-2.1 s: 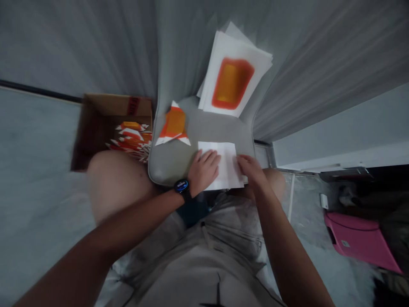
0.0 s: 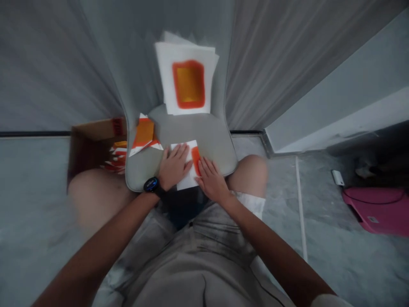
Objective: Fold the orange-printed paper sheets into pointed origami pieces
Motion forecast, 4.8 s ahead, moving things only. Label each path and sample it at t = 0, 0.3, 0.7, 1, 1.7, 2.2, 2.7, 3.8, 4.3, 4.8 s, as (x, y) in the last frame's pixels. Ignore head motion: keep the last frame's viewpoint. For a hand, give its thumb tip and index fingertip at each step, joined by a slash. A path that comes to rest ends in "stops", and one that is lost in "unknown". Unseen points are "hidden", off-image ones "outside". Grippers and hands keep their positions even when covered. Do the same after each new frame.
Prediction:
left hand: (192, 161)/(191, 146) (195, 169)/(189, 146) (196, 170)/(191, 147) (196, 169)/(190, 148) (191, 167)/(192, 153) (189, 165)/(192, 155) (193, 159)/(195, 146) (185, 146)/(193, 139) (184, 147)/(193, 140) (184, 145)/(190, 134)
right hand: (195, 178)/(197, 161) (196, 183)/(200, 165) (193, 164)/(197, 151) (190, 151)/(194, 139) (195, 146)/(196, 148) (195, 144)/(194, 146) (200, 140)/(198, 141) (191, 145)/(187, 143) (192, 146)/(187, 146) (191, 145)/(188, 136)

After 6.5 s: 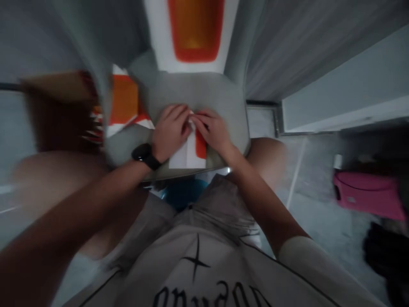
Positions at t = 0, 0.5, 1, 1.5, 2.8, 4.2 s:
white paper sheet with orange print: (189, 143) (189, 143) (188, 144) (188, 143) (198, 144) (194, 149)
left hand: (190, 123)/(193, 110) (188, 123)/(191, 105) (182, 122)/(193, 108) (190, 109)/(192, 107) (196, 110)/(194, 115) (195, 118)/(196, 119)
right hand: (193, 118)/(189, 117) (193, 121)/(188, 112) (192, 122)/(186, 114) (192, 123)/(185, 115) (196, 116)/(199, 125) (194, 124)/(196, 129)

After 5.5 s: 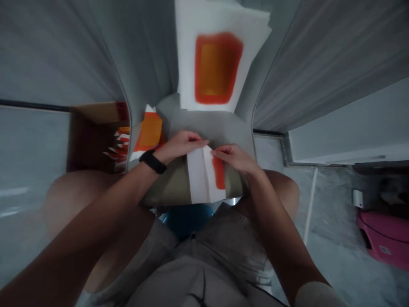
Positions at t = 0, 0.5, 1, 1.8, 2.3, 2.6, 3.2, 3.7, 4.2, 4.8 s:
white paper sheet with orange print: (206, 174) (211, 178) (215, 178) (216, 174) (215, 174) (214, 175) (217, 174) (211, 163) (202, 169) (203, 170)
left hand: (211, 142)/(203, 148) (209, 153)/(204, 156) (209, 160)/(206, 163) (210, 157)/(206, 160) (207, 156)/(207, 159) (206, 156)/(207, 156) (208, 159)/(205, 162) (195, 161)/(192, 155) (185, 180)/(185, 176) (186, 200)/(193, 188)
right hand: (211, 151)/(214, 160) (211, 156)/(213, 163) (213, 157)/(212, 163) (212, 147)/(214, 160) (212, 153)/(212, 161) (215, 150)/(214, 158) (211, 154)/(210, 161) (218, 177)/(211, 168) (201, 191)/(195, 186) (198, 186)/(198, 188)

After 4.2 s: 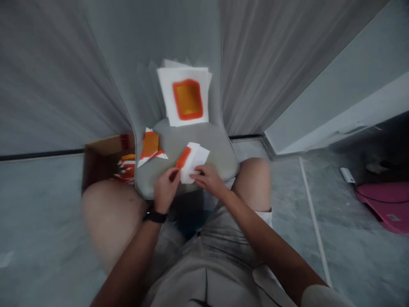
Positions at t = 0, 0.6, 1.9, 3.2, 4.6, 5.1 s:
left hand: (180, 172)/(180, 170) (183, 186)/(187, 177) (188, 190)/(188, 179) (183, 181)/(188, 167) (184, 181)/(188, 179) (191, 177)/(190, 167)
right hand: (194, 180)/(189, 177) (191, 176)/(191, 178) (193, 182)/(192, 181) (201, 181)/(195, 177) stops

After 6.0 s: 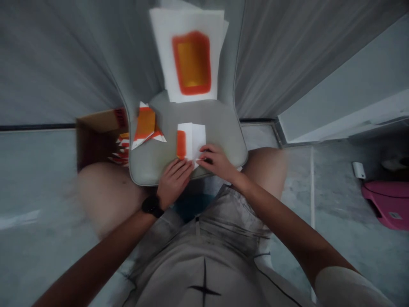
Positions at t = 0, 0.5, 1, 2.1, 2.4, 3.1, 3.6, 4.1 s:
left hand: (187, 175)/(197, 165) (189, 179)/(200, 167) (189, 181)/(200, 168) (192, 180)/(200, 165) (193, 182)/(200, 167) (182, 173)/(188, 160) (189, 163)/(191, 148) (185, 168)/(182, 151)
right hand: (197, 161)/(199, 162) (193, 159)/(196, 158) (194, 158)/(197, 152) (196, 174)/(192, 160) (196, 175)/(194, 160) (203, 168)/(206, 153) (196, 174)/(195, 178) (200, 169)/(198, 176)

